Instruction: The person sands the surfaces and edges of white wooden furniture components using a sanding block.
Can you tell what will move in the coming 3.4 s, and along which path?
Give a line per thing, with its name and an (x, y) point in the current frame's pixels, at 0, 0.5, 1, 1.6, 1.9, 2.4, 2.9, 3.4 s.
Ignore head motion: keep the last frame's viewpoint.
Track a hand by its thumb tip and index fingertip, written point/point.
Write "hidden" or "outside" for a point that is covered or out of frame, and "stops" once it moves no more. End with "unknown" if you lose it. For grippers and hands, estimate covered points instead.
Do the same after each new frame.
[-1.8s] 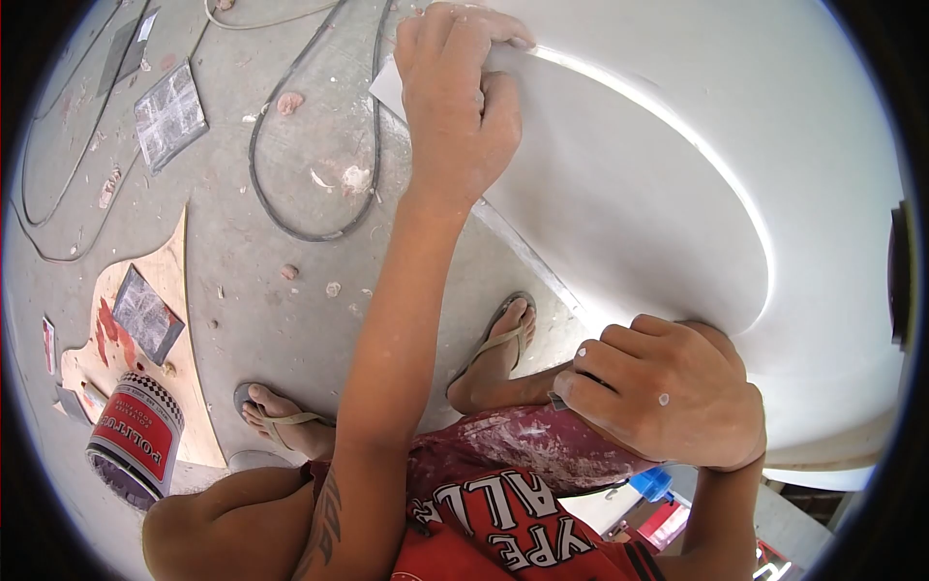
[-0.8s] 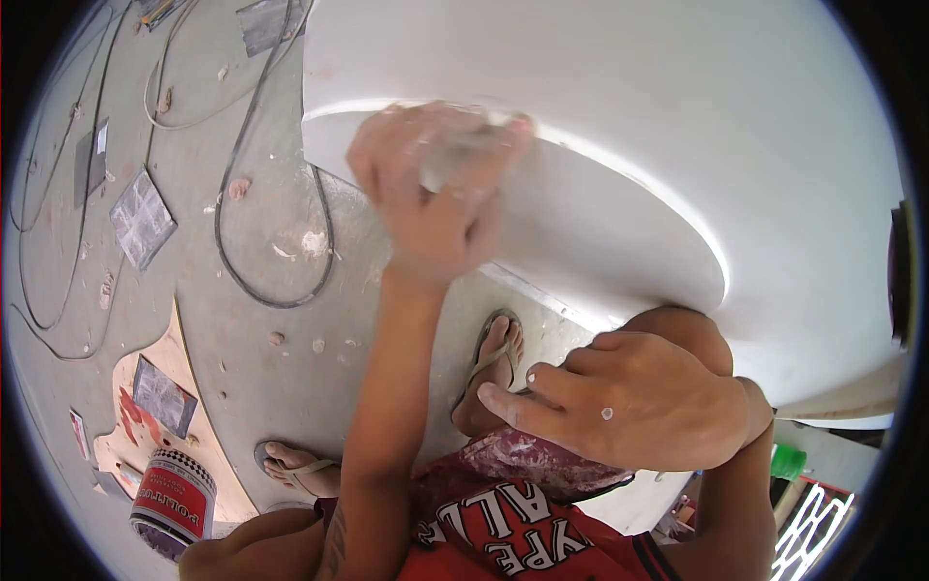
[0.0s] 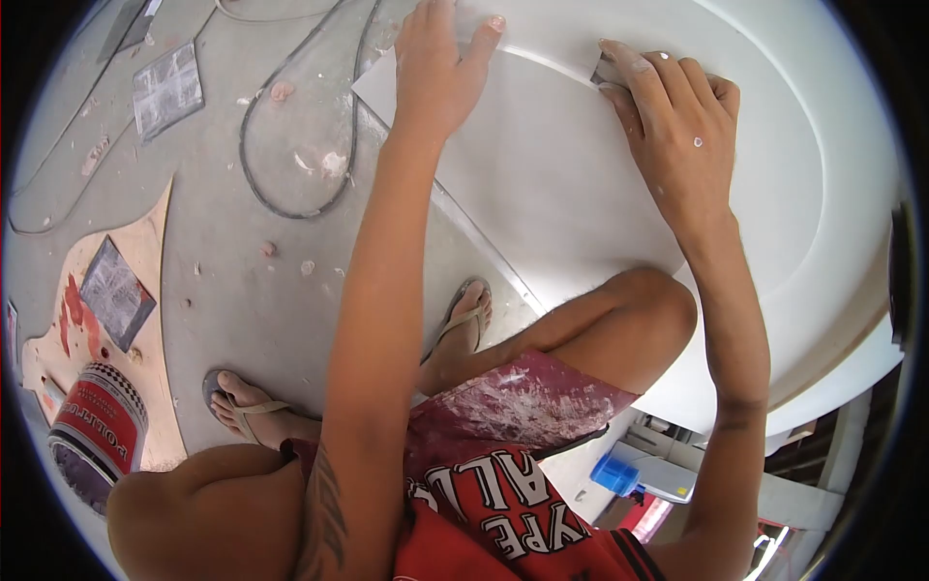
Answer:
grey sandpaper sanding block: (608, 71) (608, 86) (607, 87) (608, 91) (600, 87) (604, 87) (607, 93) (615, 94)
right hand: (623, 84)/(609, 48) (601, 81)/(607, 64) (601, 81)/(608, 68) (605, 91)/(616, 86) (599, 88)/(611, 84) (601, 86)/(612, 85) (603, 91)/(615, 90) (612, 94)/(623, 91)

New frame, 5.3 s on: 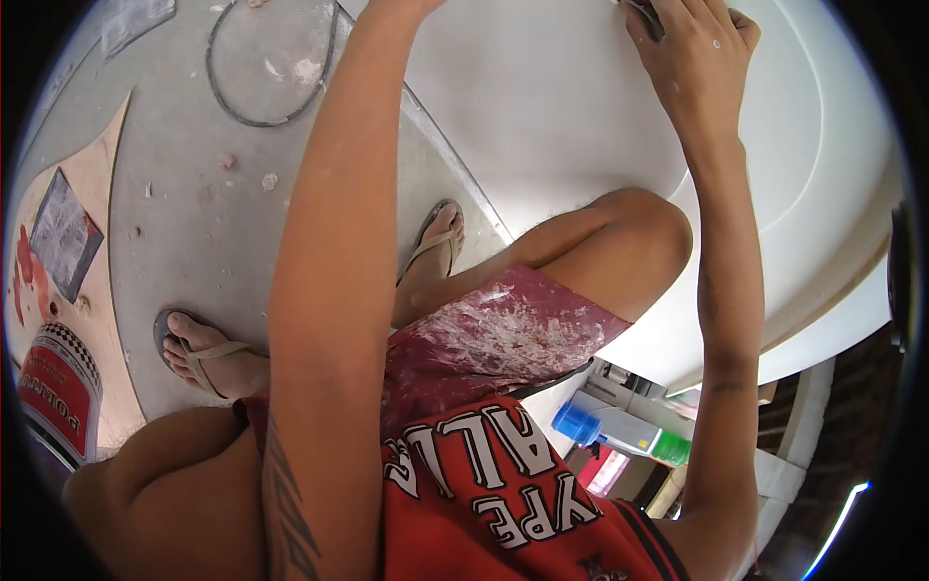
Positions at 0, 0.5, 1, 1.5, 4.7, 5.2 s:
grey sandpaper sanding block: (647, 17) (638, 12) (627, 7) (617, 1) hidden outside

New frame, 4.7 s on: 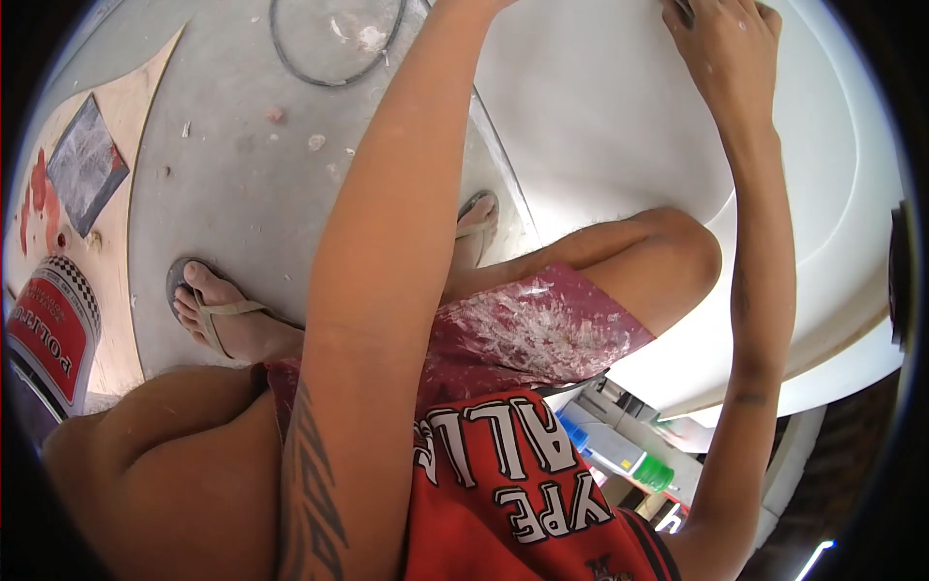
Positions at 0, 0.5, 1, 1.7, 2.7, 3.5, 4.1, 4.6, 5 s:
grey sandpaper sanding block: hidden (677, 14) (684, 15) (694, 18) hidden (716, 44) (773, 127) (657, 175) (661, 165)

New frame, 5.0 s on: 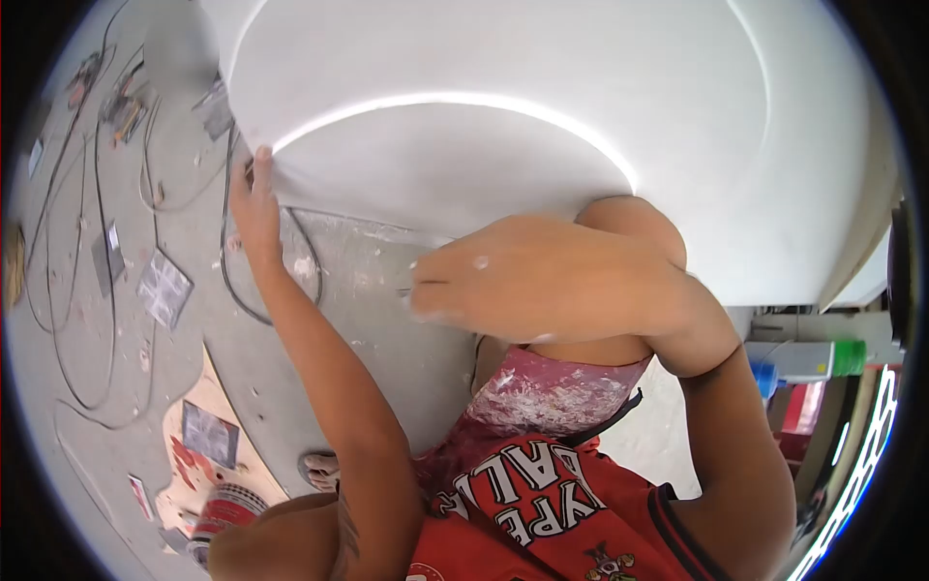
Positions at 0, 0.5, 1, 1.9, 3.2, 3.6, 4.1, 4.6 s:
grey sandpaper sanding block: (421, 302) (426, 372) (355, 413) (377, 247) (333, 154) (294, 170) (295, 168) (458, 119)
left hand: (265, 148)/(257, 150) (364, 118)/(338, 90) (344, 151)/(314, 126) (343, 134)/(311, 123) (309, 160)/(274, 156) (300, 159)/(273, 155) (301, 160)/(275, 155) (329, 158)/(307, 144)
right hand: (486, 307)/(425, 292) (445, 312)/(405, 272) (400, 370)/(381, 352) (436, 227)/(373, 208) (391, 145)/(329, 139) (363, 154)/(298, 159) (368, 146)/(301, 159) (545, 134)/(444, 127)

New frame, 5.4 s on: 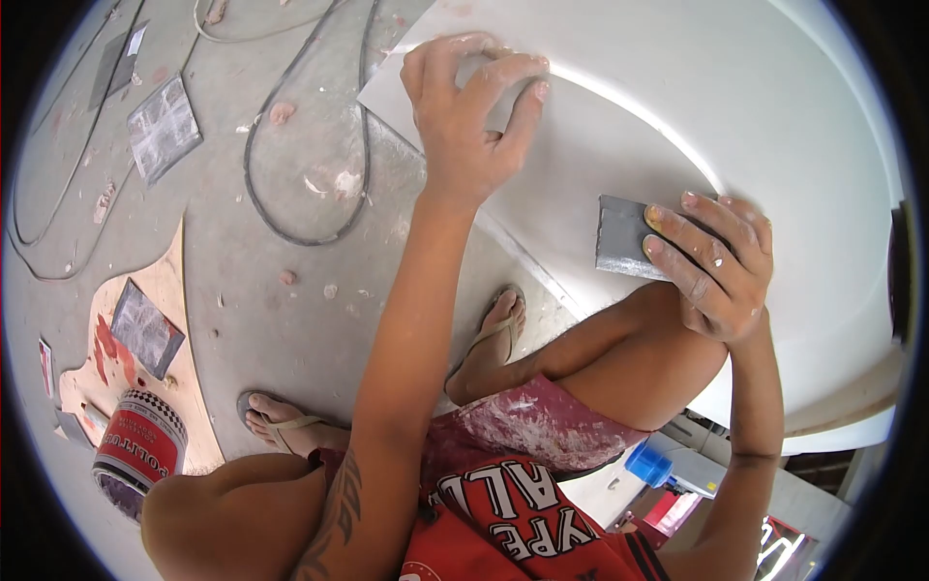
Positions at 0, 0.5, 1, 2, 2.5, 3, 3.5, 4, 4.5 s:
grey sandpaper sanding block: (636, 238) (633, 233) (630, 229) (636, 230) (569, 91) (422, 54) (366, 76) (377, 73) (382, 76)
left hand: (534, 86)/(539, 65) (538, 92)/(541, 67) (536, 91)/(542, 70) (525, 84)/(519, 59) (417, 63)/(408, 49) (393, 109)/(364, 77) (415, 122)/(376, 81) (406, 125)/(371, 81) (401, 124)/(367, 82)
right hand: (677, 254)/(653, 238) (667, 247)/(651, 234) (676, 254)/(651, 231) (690, 252)/(660, 229) (671, 165)/(603, 99) (559, 84)/(440, 61) (441, 81)/(378, 86) (439, 87)/(380, 92) (451, 87)/(389, 95)

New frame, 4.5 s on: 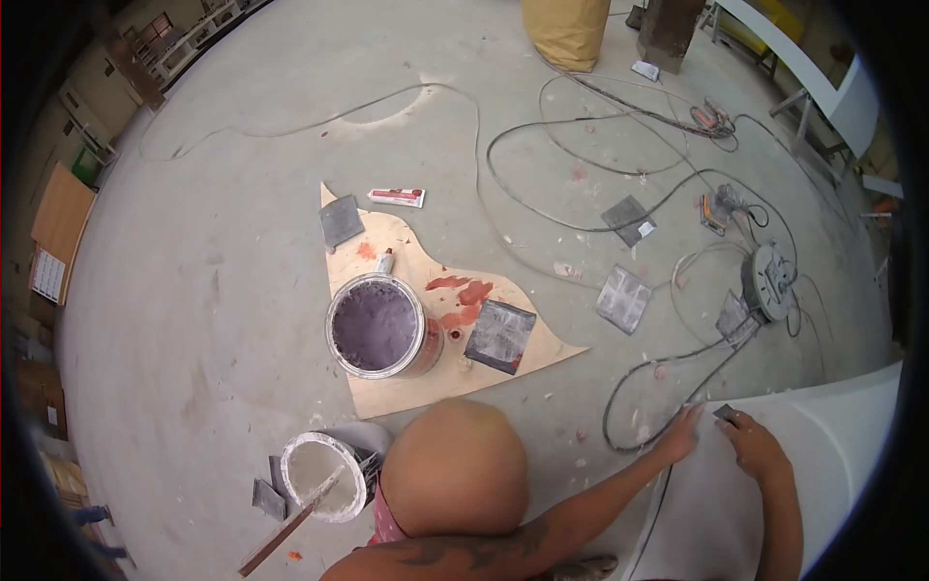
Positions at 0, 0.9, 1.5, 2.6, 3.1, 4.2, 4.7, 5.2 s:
grey sandpaper sanding block: (726, 414) (727, 413) (727, 414) (765, 489) (761, 470) (673, 534) (684, 529) (708, 524)
left hand: (691, 434)/(699, 403) (690, 431)/(699, 402) (691, 432)/(698, 400) (696, 432)/(700, 402) (701, 434)/(708, 405) (747, 463)/(766, 458) (764, 453)/(776, 409) (787, 474)/(809, 415)
right hand: (737, 437)/(720, 422) (733, 440)/(719, 422) (739, 449)/(723, 426) (767, 532)/(756, 497) (764, 513)/(752, 482) (690, 552)/(676, 536) (698, 553)/(682, 532) (719, 552)/(711, 537)

